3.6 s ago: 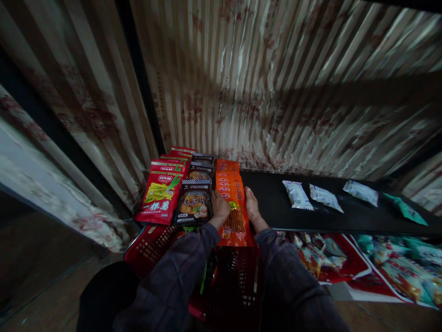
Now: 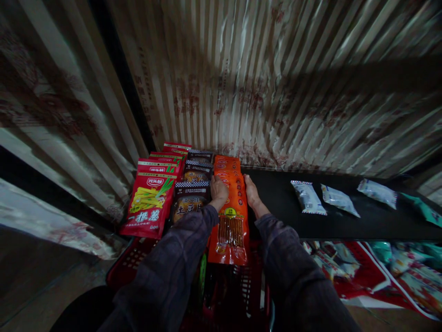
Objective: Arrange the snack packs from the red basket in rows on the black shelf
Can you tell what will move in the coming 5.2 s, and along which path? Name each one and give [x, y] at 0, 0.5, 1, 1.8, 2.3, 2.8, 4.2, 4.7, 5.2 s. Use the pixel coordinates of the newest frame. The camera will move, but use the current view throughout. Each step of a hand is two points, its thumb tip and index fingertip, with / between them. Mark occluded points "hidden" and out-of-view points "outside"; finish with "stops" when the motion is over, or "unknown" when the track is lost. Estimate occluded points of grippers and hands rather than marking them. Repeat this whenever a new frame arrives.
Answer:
orange snack stick pack: [229, 219] [231, 222] [229, 219] [229, 221] [228, 224] [228, 221] [228, 217] [228, 208] [228, 206]
left hand: [220, 186]/[219, 176] [225, 188]/[222, 178] [230, 251]/[230, 228] [225, 266]/[229, 242] [217, 261]/[207, 240] unknown
right hand: [246, 175]/[240, 175] [243, 195]/[243, 187] [231, 219]/[232, 204] [229, 217]/[227, 204] [228, 216]/[227, 203] [232, 221]/[235, 207] [228, 217]/[232, 203] [228, 215]/[233, 202] [227, 212]/[233, 199]

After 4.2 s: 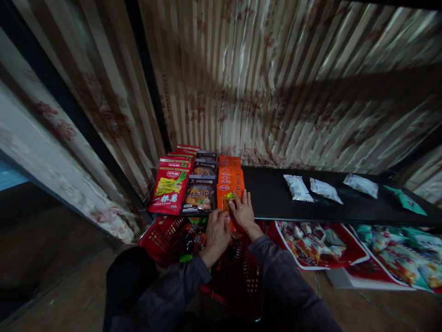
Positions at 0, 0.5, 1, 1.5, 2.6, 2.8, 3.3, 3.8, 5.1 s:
orange snack stick pack: [230, 201] [231, 195] [230, 193] [229, 192] [231, 192] [230, 192] [231, 189] stops
left hand: [223, 223]/[228, 213] [232, 217]/[229, 202] [233, 215]/[228, 199] [231, 211]/[227, 197] [232, 206]/[229, 194] [232, 210]/[230, 198] [234, 208]/[230, 195] [234, 204]/[230, 191] [234, 203]/[229, 191]
right hand: [230, 202]/[234, 192] [231, 201]/[235, 192] [230, 198]/[234, 189] [229, 196]/[233, 187] [239, 190]/[238, 183] [241, 188]/[240, 183] [238, 190]/[238, 185] stops

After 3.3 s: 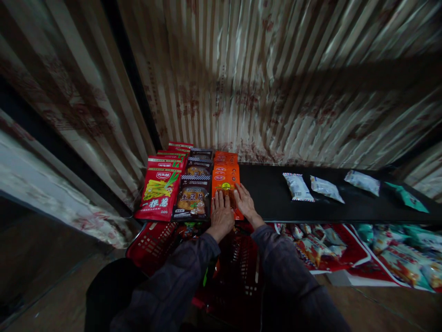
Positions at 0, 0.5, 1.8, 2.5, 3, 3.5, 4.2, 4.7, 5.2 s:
right hand: [234, 191]/[235, 185] [232, 194]/[232, 186] [233, 193]/[235, 186] [240, 198]/[237, 188] [234, 196]/[235, 188] [227, 190]/[228, 182] [234, 187]/[235, 183] [235, 185]/[235, 181] [235, 182]/[235, 179]

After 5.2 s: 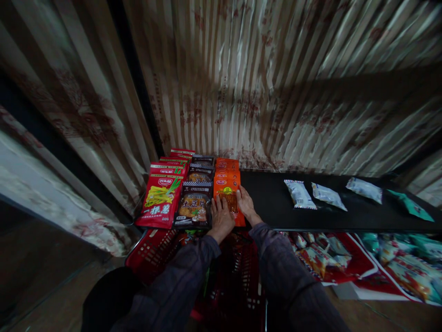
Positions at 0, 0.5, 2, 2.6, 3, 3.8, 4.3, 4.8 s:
left hand: [229, 214]/[223, 199] [229, 214]/[224, 199] [198, 183]/[198, 177] [201, 182]/[199, 176] [209, 194]/[212, 188] [212, 289]/[215, 273] [211, 283]/[218, 269] unknown
right hand: [237, 189]/[237, 186] [242, 203]/[240, 198] unknown

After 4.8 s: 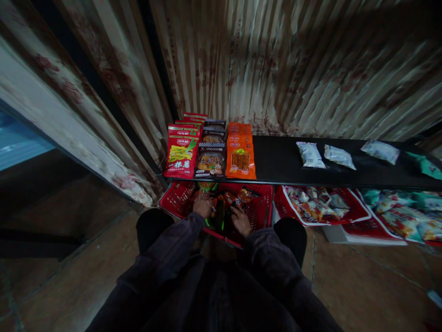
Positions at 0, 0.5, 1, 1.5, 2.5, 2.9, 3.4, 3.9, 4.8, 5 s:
orange and black snack bag: [230, 203] [230, 203] [230, 203] [231, 202] [227, 208] [232, 210] [235, 209] [237, 206] [239, 190] [240, 191]
right hand: [233, 217]/[229, 207] [231, 216]/[228, 208] [230, 214]/[230, 202] [217, 214]/[221, 199] unknown

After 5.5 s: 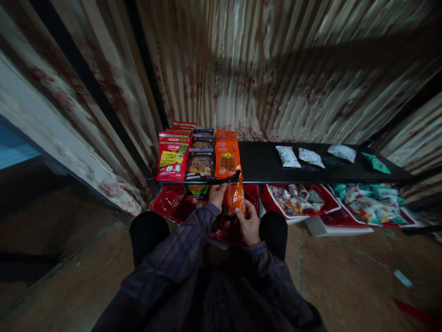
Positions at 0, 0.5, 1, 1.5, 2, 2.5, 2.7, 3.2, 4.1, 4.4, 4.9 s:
orange and black snack bag: [234, 194] [235, 197] [231, 196] [229, 197] [228, 198] [227, 203] [229, 207] [237, 205] [238, 198] [238, 186] [241, 184]
left hand: [228, 182]/[226, 188] [228, 186]/[225, 188] [233, 191]/[231, 191] [226, 186]/[228, 186] [222, 186]/[225, 186] [220, 190]/[231, 194] [225, 192]/[235, 198] [235, 210]/[235, 203] [235, 203]/[237, 198] [237, 193]/[237, 190] [242, 196]/[239, 190]
right hand: [236, 208]/[241, 200] [234, 211]/[240, 201] [228, 219]/[230, 201] [227, 223]/[220, 213] [228, 227]/[219, 218] [240, 205]/[240, 200] [241, 199]/[237, 196] [245, 191]/[245, 196] [248, 193]/[245, 192] [242, 201]/[242, 192] [246, 199]/[247, 190]

